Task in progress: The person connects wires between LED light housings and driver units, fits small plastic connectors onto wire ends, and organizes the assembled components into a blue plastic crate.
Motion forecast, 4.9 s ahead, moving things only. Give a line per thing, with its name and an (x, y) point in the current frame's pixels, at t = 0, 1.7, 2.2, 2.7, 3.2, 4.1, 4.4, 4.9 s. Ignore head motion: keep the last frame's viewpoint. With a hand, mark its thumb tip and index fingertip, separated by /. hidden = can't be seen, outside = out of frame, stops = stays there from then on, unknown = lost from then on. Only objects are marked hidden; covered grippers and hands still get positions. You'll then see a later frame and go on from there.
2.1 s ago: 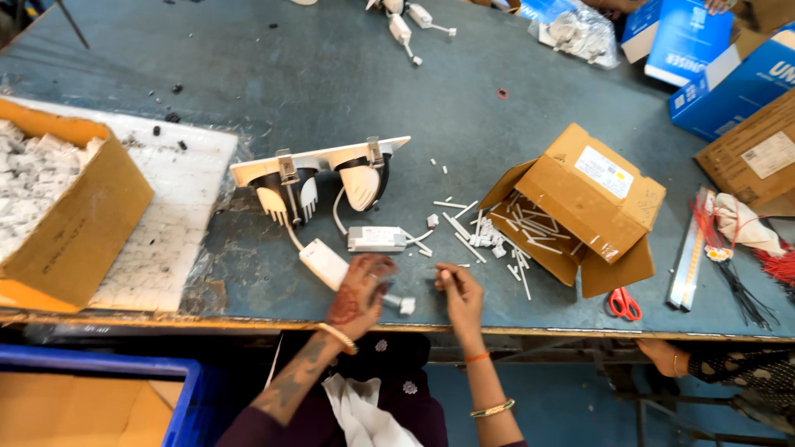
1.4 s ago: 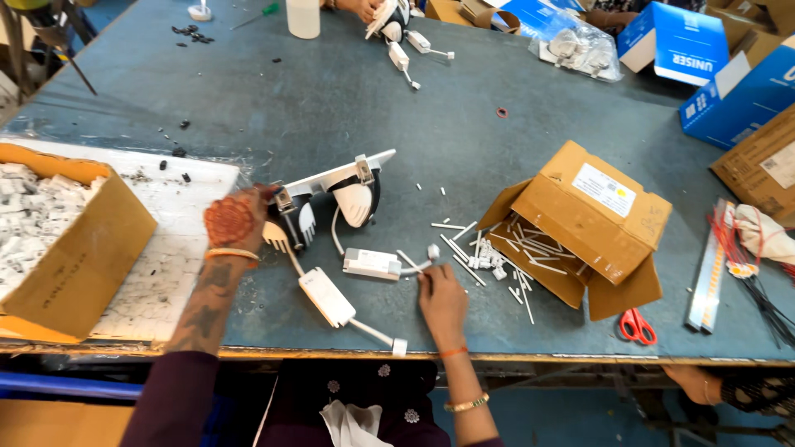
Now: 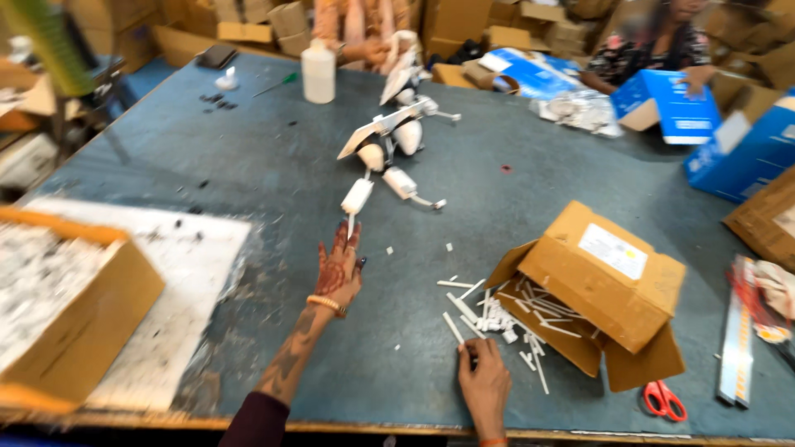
twin LED light housing: hidden outside outside outside (353, 302) (358, 260) stops
white LED driver unit: hidden hidden hidden hidden (467, 407) (434, 326) stops
white wire sleeve tube: hidden hidden hidden (471, 332) (471, 332) (491, 322) (510, 327) (492, 352)
left hand: (360, 263)/(356, 222) outside outside outside (328, 298)/(344, 283) (455, 389)/(456, 364) (453, 382)/(455, 366) (453, 380)/(454, 365)

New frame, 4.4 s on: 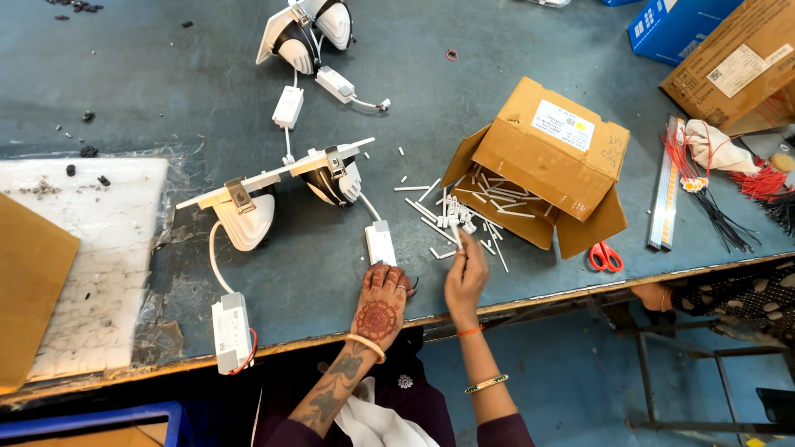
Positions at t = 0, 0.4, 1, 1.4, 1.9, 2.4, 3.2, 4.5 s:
white wire sleeve tube: (457, 236) (442, 262) (414, 275) (415, 274) (411, 277) (404, 282) (414, 284) (420, 288)
left hand: (406, 295)/(406, 281) (405, 293)/(405, 280) (379, 290)/(388, 281) (377, 293)/(390, 281) (378, 293)/(390, 282) (371, 294)/(379, 247) (384, 291)/(384, 285) (364, 264)/(397, 250)
right hand: (463, 250)/(460, 233) (440, 267)/(441, 273) (427, 283)/(411, 269) (424, 281)/(406, 270) (418, 282)/(402, 274) (404, 287)/(403, 280) (416, 287)/(419, 291) (425, 294)/(426, 290)

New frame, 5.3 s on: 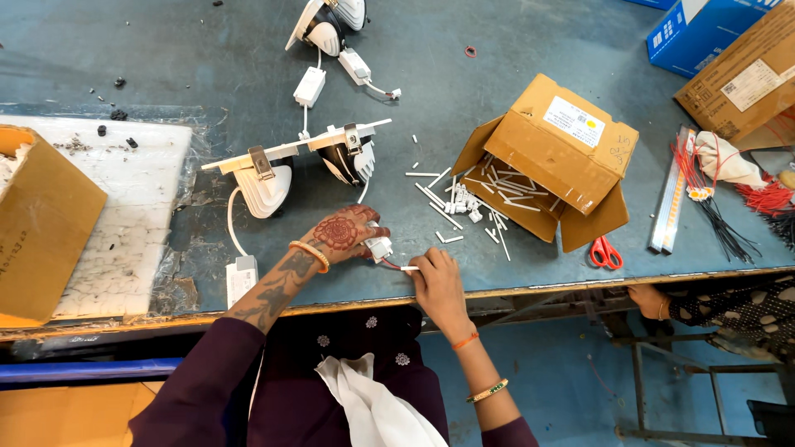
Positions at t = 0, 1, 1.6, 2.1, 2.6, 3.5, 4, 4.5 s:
white wire sleeve tube: (409, 268) (410, 268) (406, 269) (422, 280) (435, 284) (462, 254) (445, 255) (441, 258)
left hand: (371, 255)/(387, 234) (380, 264)/(402, 245) (397, 252)/(406, 227) (389, 257)/(399, 232) (417, 270)/(429, 255) (416, 259)/(431, 251) stops
right hand: (408, 270)/(412, 265) (418, 270)/(415, 260) (409, 263)/(411, 256) (422, 274)/(420, 267) (425, 267)/(428, 261) (450, 260)/(460, 253) (452, 257)/(448, 249) (447, 259)/(443, 252)

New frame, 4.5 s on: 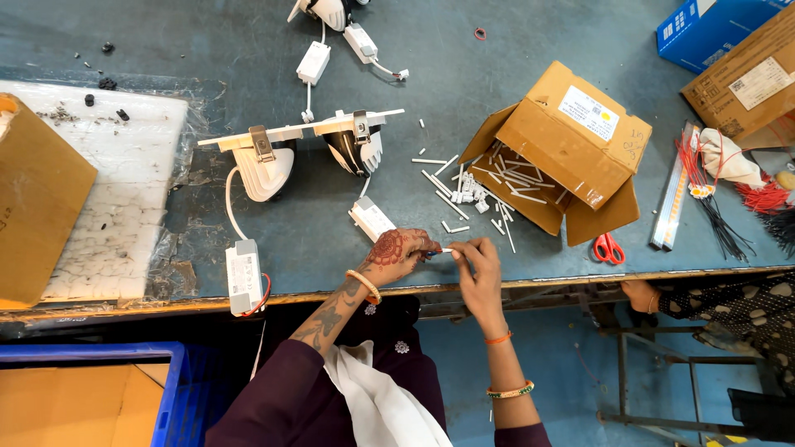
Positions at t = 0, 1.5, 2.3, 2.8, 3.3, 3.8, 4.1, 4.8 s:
white LED driver unit: (373, 220) (372, 222) (385, 225) stops
white wire sleeve tube: (448, 251) (447, 253) (420, 261) (411, 251) (407, 246) stops
left hand: (421, 254)/(438, 249) (424, 255)/(437, 247) (397, 252)/(410, 224) stops
right hand: (455, 251)/(451, 245) (441, 258)/(443, 252) (421, 262)/(422, 259) (409, 251)/(412, 242) (410, 245)/(409, 243) (405, 246)/(407, 246) (403, 247)/(403, 244) (412, 252)/(412, 248)

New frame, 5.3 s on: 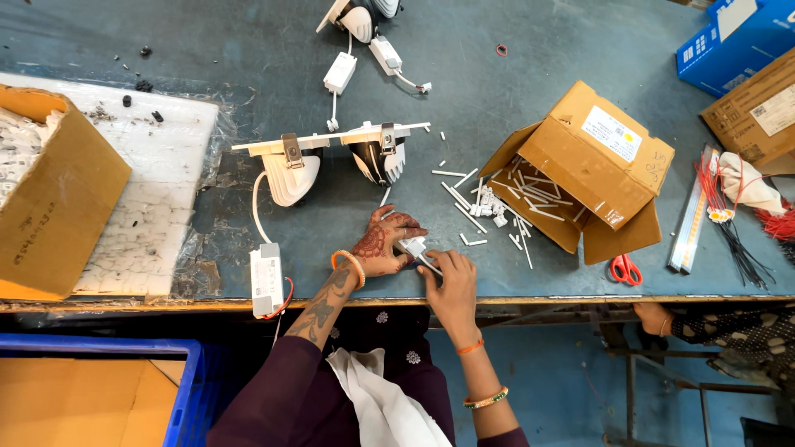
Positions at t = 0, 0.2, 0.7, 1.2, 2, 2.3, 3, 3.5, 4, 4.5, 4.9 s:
white LED driver unit: (406, 241) (407, 241) (405, 239) (405, 239) (387, 229) stops
small white plastic connector: hidden hidden hidden hidden hidden hidden hidden (483, 212) (481, 226) (454, 247) (453, 247)
left hand: (412, 262)/(426, 235) (411, 262)/(426, 236) (412, 261)/(425, 236) (413, 262)/(426, 235) (438, 271)/(446, 267) (432, 269)/(442, 264) (432, 246)/(434, 244) stops
right hand: (422, 267)/(428, 258) (426, 263)/(429, 261) (428, 257)/(427, 255) (468, 280)/(467, 268) (458, 266)/(459, 266) (460, 262)/(462, 263) (452, 250)/(449, 251) (470, 211)/(480, 204) (487, 228)/(482, 217) (458, 248)/(453, 234) (453, 252)/(450, 237)

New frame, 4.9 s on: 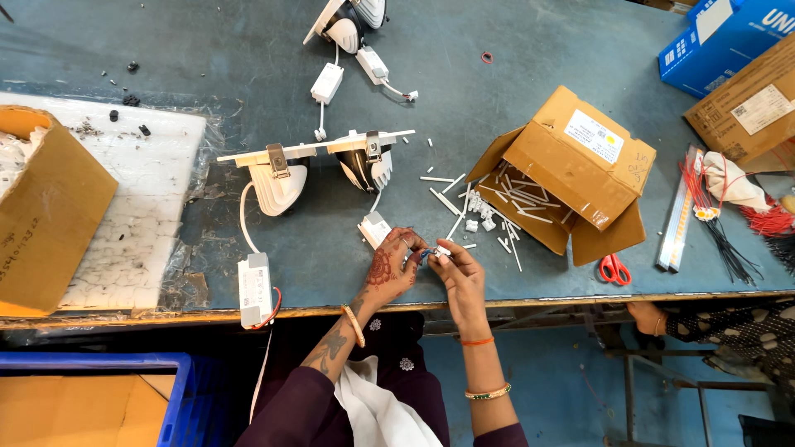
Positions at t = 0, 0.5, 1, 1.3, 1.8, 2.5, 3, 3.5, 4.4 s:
white LED driver unit: (376, 231) (375, 231) (377, 230) (379, 230) (382, 231) (385, 230) (388, 230) (398, 239) (422, 226)
white wire sleeve tube: hidden hidden hidden hidden hidden (431, 269) (435, 269) (441, 268) (461, 225)
small white plastic connector: (442, 252) (437, 250) (438, 256) (439, 258) (435, 260) (456, 265) (459, 260) (462, 262) (471, 204)
left hand: (419, 256)/(423, 247) (417, 254)/(422, 248) (419, 259)/(424, 252) (416, 261)/(422, 253) (417, 263)/(423, 257) (432, 284)/(436, 262) (423, 278)/(432, 255) (427, 277)/(427, 265) (427, 272)/(429, 247)
right hand: (442, 257)/(439, 242) (432, 256)/(432, 242) (443, 256)/(436, 246) (441, 259)/(436, 251) (432, 259)/(429, 254) (491, 246)/(489, 241) (456, 248)/(449, 232) (475, 233)/(475, 228) (488, 222)/(491, 221)

